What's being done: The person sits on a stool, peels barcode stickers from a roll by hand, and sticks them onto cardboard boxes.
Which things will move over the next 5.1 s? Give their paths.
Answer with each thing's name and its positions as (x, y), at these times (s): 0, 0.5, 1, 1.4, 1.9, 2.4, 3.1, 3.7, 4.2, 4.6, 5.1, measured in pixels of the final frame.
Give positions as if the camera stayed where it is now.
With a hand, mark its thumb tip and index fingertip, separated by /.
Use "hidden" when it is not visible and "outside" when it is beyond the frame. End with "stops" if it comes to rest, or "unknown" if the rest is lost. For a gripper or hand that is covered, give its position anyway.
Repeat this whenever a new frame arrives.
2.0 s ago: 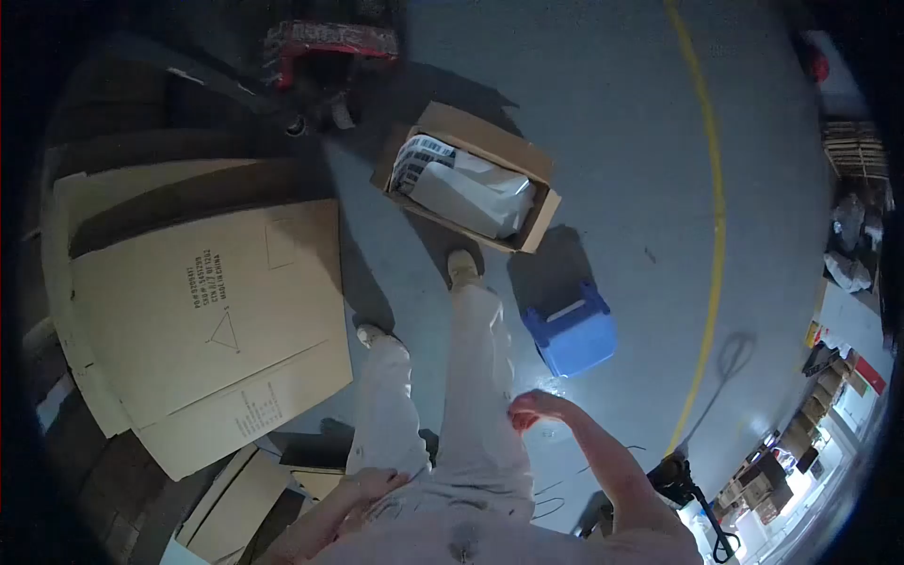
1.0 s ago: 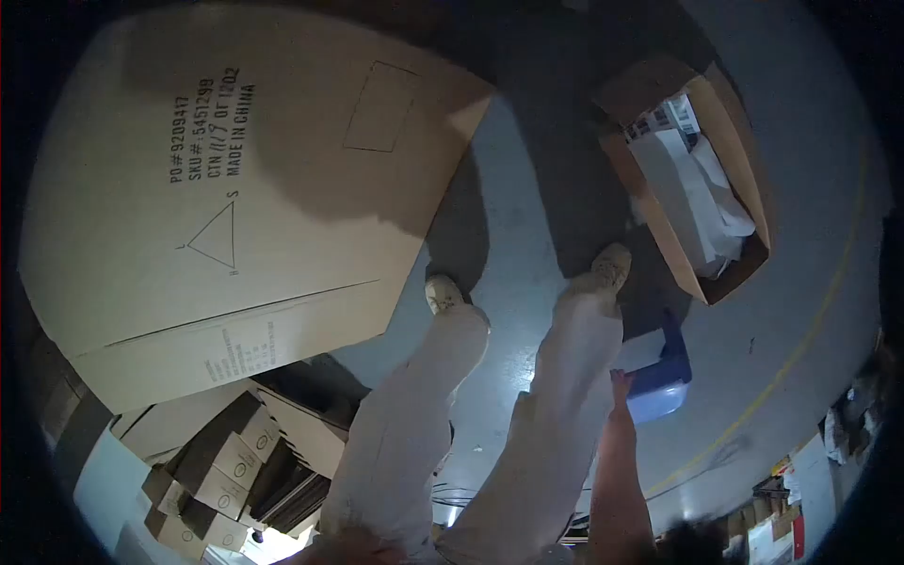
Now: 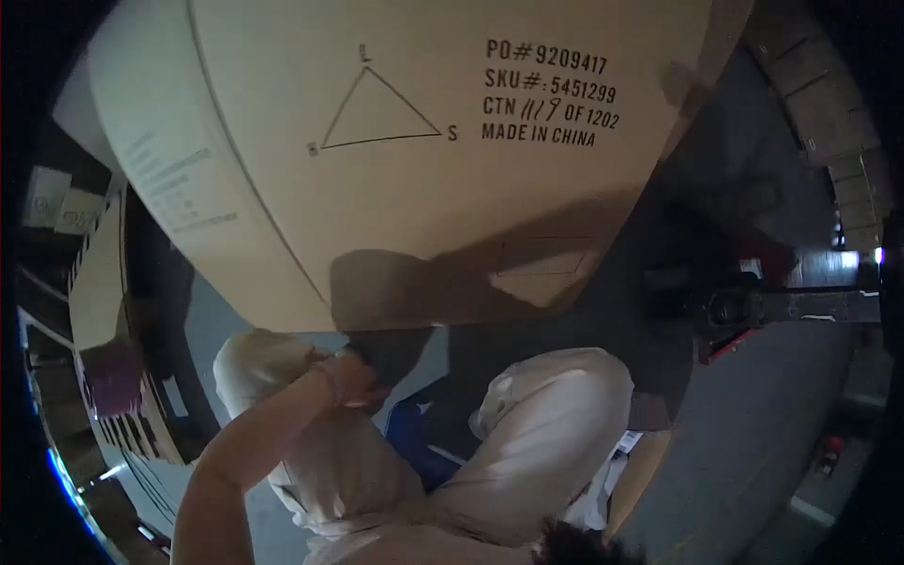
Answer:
blue plastic stool: (421, 444) (425, 470) (425, 470) (425, 470) (425, 470) (425, 470) (425, 470) (428, 461) (429, 463) (425, 478) (457, 447)
sheet of barcode stickers: (624, 445) (624, 445) (624, 445) (624, 445) (624, 445) (624, 445) (620, 437) (771, 504) (516, 235) (454, 344) (510, 391)
left hand: (387, 395)/(369, 387) (419, 473)/(423, 457) (437, 438)/(432, 427) (424, 445)/(421, 432) (430, 430)/(422, 418) (424, 440)/(419, 425) (415, 452)/(406, 440) (426, 485)/(426, 439) (421, 482)/(424, 443) (433, 480)/(433, 462) (396, 369)/(368, 277)
right hand: (564, 482)/(571, 476) (562, 509)/(570, 491) (735, 557)/(765, 518) outside/(774, 525) unknown

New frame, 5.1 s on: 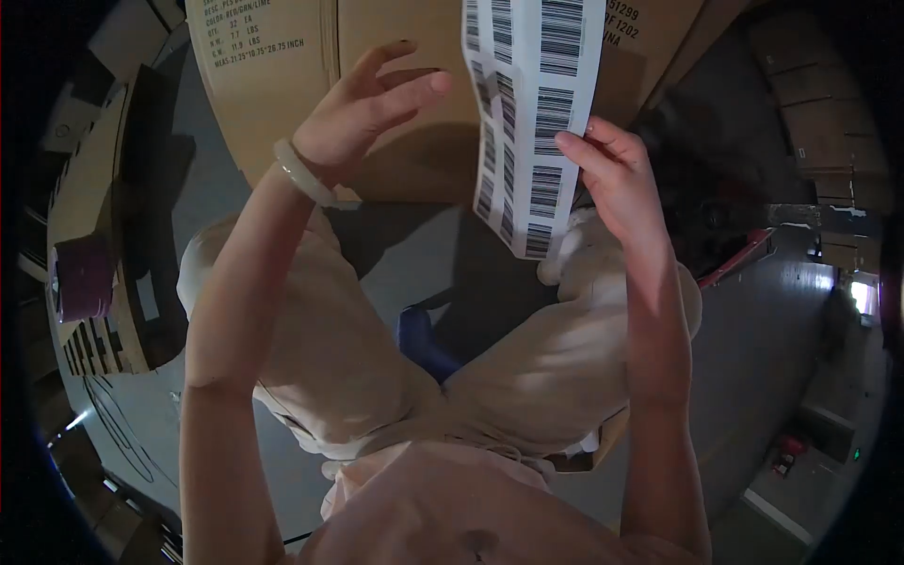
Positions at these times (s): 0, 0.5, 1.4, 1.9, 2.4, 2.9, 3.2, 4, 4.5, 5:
sheet of barcode stickers: (523, 120) (493, 78) (522, 136) (520, 128) (501, 115) (506, 118) (493, 112) (563, 105) (654, 189) (613, 149)
single barcode sticker: hidden hidden hidden hidden hidden hidden hidden (490, 39) (567, 115) (570, 134)
left hand: (432, 83)/(415, 44) (504, 37)/outside (539, 96)/(543, 84) (533, 74)/(533, 86) (468, 28)/(463, 37) (467, 44)/(465, 66) (437, 44)/(437, 73) (442, 14)/(478, 25) (546, 93)/(544, 69) (563, 140)/(553, 118)
right hand: (565, 137)/(547, 122) (532, 108)/(519, 97) (544, 108)/(533, 98) (540, 107)/(527, 96) (540, 112)/(528, 104) (543, 119)/(534, 111) (541, 124)/(538, 113) (610, 107)/(608, 94) (623, 157)/(617, 139) (597, 153)/(588, 149)

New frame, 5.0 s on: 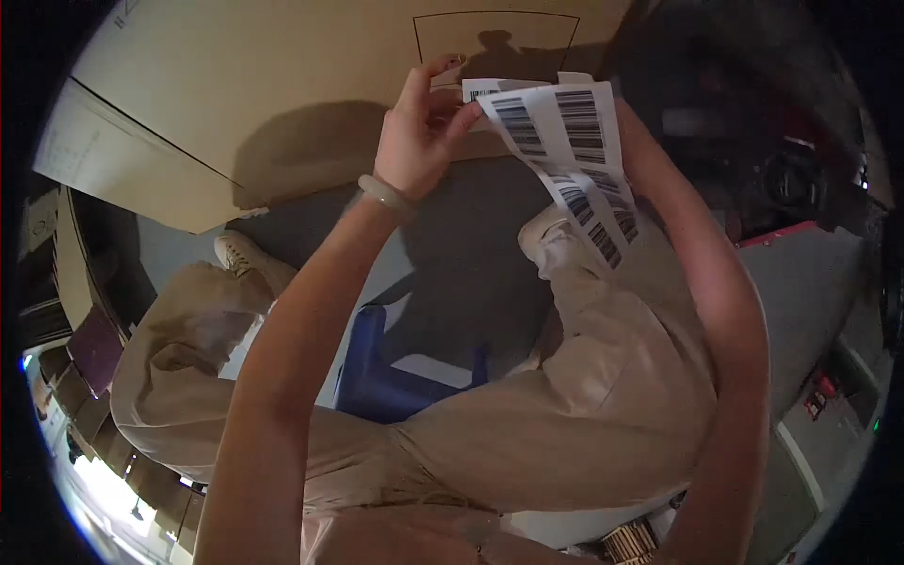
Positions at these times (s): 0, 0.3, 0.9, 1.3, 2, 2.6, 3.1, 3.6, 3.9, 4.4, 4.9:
sheet of barcode stickers: (569, 158) (543, 158) (523, 161) (525, 164) (531, 145) (534, 143) (531, 143) (565, 142) (580, 148) (625, 103) (668, 67)
single barcode sticker: (501, 89) (491, 80) (492, 84) (502, 75) (501, 56) (501, 50) (499, 49) (505, 51) (387, 71) (214, 153) (214, 153)
flattened cardboard box: (311, 85) (311, 85) (311, 85) (311, 85) (311, 85) (311, 85) (311, 85) (311, 85) (311, 85) (286, 77) (272, 64)
left hand: (479, 109)/(454, 66) (464, 90)/(439, 58) (459, 89)/(430, 67) (458, 96)/(444, 88) (459, 69)/(452, 72) (457, 64)/(447, 66) (456, 61)/(446, 65) (471, 79)/(462, 56) (488, 74)/(536, 57) (599, 32)/(606, 14) (518, 101)/(533, 83)
right hand: (566, 116)/(550, 106) (537, 114)/(526, 99) (517, 100)/(517, 95) (521, 102)/(518, 99) (524, 74)/(522, 75) (520, 66)/(523, 70) (514, 61)/(521, 67) (556, 99)/(570, 102) (568, 112)/(576, 108) (624, 42)/(618, 31) (693, 31)/(678, 26)

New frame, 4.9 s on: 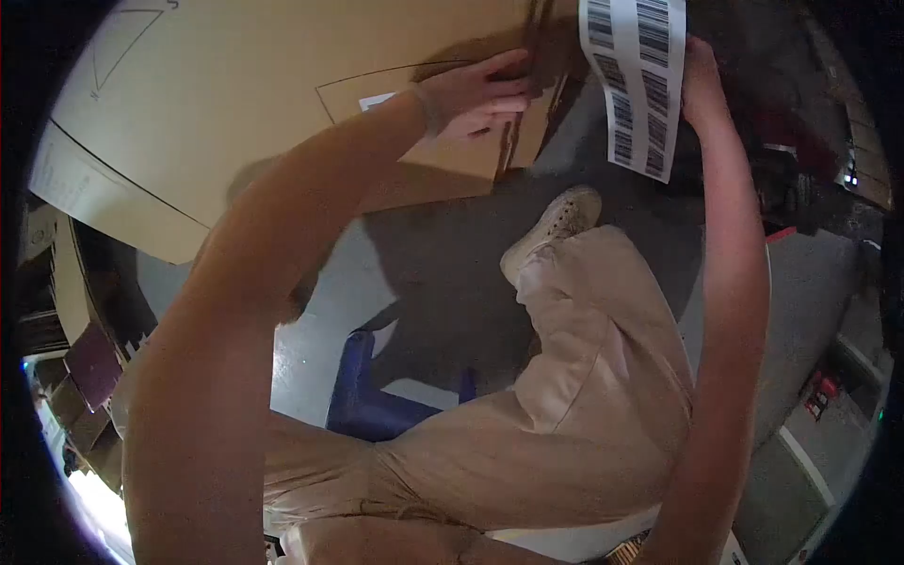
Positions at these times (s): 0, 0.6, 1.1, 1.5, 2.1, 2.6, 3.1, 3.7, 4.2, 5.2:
sheet of barcode stickers: (636, 78) (519, 31) (489, 35) (383, 41) (297, 468) (292, 512) (372, 477) (387, 412) (387, 429) (468, 392)
flattened cardboard box: (254, 99) (152, 128) (149, 165) (170, 176) stops
left hand: (487, 126)/(501, 107) (326, 143)/(345, 125) (269, 177)/(290, 158) (187, 256)/(154, 192) (165, 425)/(144, 376) (186, 500)/(129, 536) (375, 460)/(390, 492) (433, 444)/(437, 447) (388, 442)/(384, 442) (374, 444)/(382, 493)
right hand: (659, 37)/(644, 32) outside outside outside (366, 501)/(326, 422) (339, 481)/(321, 452) (445, 531)/(365, 435) (510, 413)/(455, 348) (436, 422)/(411, 384) (606, 221)/(576, 176)

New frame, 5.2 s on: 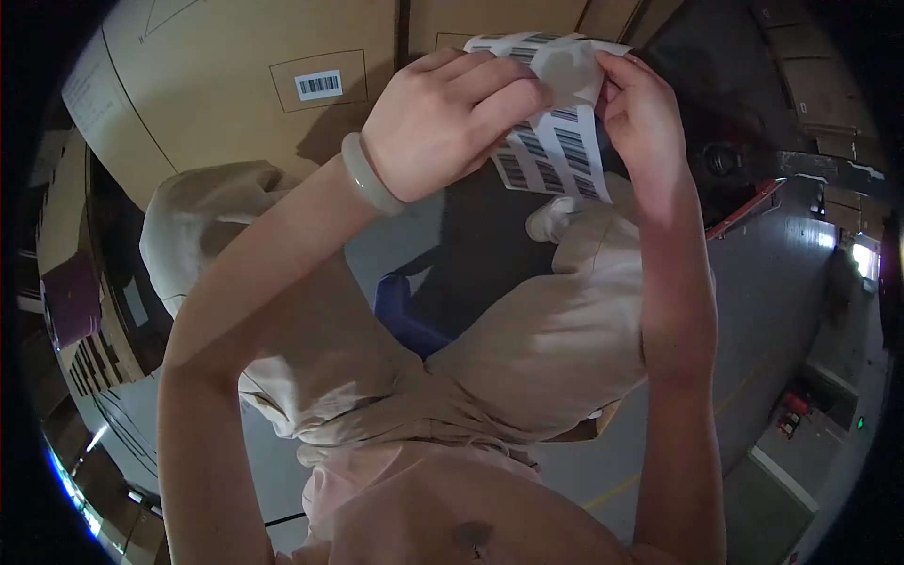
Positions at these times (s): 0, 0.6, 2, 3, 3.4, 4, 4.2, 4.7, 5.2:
sheet of barcode stickers: (551, 120) (650, 83) (543, 235) (538, 204) (527, 161) (511, 145) (495, 129) (489, 126) (620, 128)
single barcode sticker: (562, 73) (479, 33) (501, 44) (486, 71) (489, 61) (488, 57) (488, 53) (480, 56) (480, 58)
left hand: (508, 112)/(534, 97) (415, 48)/(423, 9) (445, 56)/(445, 36) (474, 76)/(460, 72) (475, 62)/(460, 63) (475, 56)/(457, 58) (476, 53)/(463, 56) (461, 54)/(425, 64) (514, 99)/(542, 88)
right hand: (604, 55)/(591, 47) (716, 81)/(710, 54) (536, 92)/(523, 69) (525, 146)/(525, 122) (507, 94)/(511, 82) (502, 81)/(504, 71) (496, 73)/(497, 66) (495, 71)/(496, 64) (616, 60)/(615, 64)

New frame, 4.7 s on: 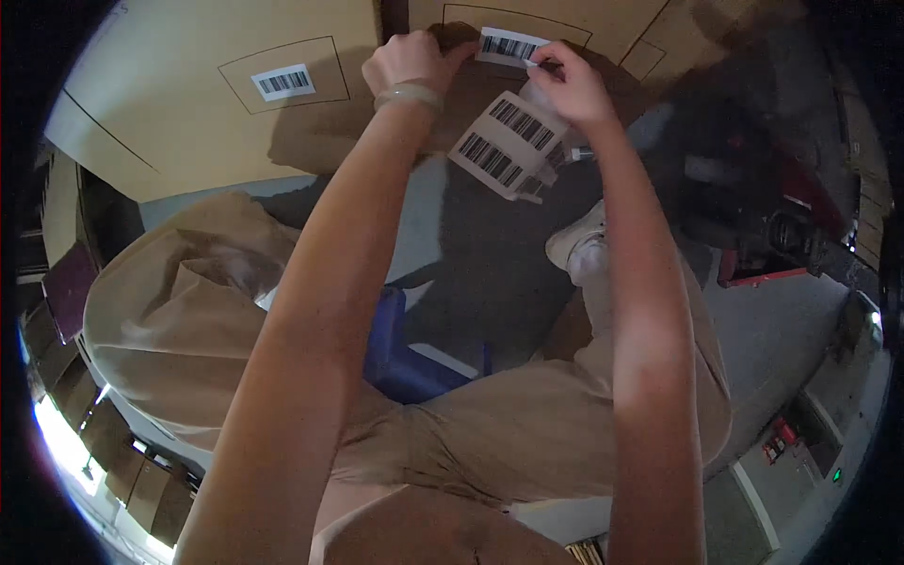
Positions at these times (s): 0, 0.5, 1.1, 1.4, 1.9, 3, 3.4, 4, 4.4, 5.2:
sheet of barcode stickers: (516, 145) (696, 245) (676, 400) (663, 399) (646, 378) (397, 401) (421, 389) (436, 381) (434, 396) (439, 400)
flattened cardboard box: (516, 64) (522, 44) outside outside (405, 29) hidden hidden hidden hidden hidden
left hand: (483, 47)/(432, 55) (553, 117)/(595, 107) (516, 95)/(522, 82) (397, 50)/(393, 39) outside (255, 362)/(188, 90) (321, 355)/(217, 260) (426, 378)/(451, 322) (428, 388)/(466, 321) (456, 388)/(477, 328)
right hand: (532, 71)/(534, 59) (727, 138)/(719, 135) (734, 260)/(728, 245) (709, 259)/(707, 238) (740, 217)/(733, 196) (517, 452)/(511, 326) (496, 405)/(486, 286) (499, 381)/(493, 323) (501, 399)/(491, 352) (493, 420)/(487, 351)

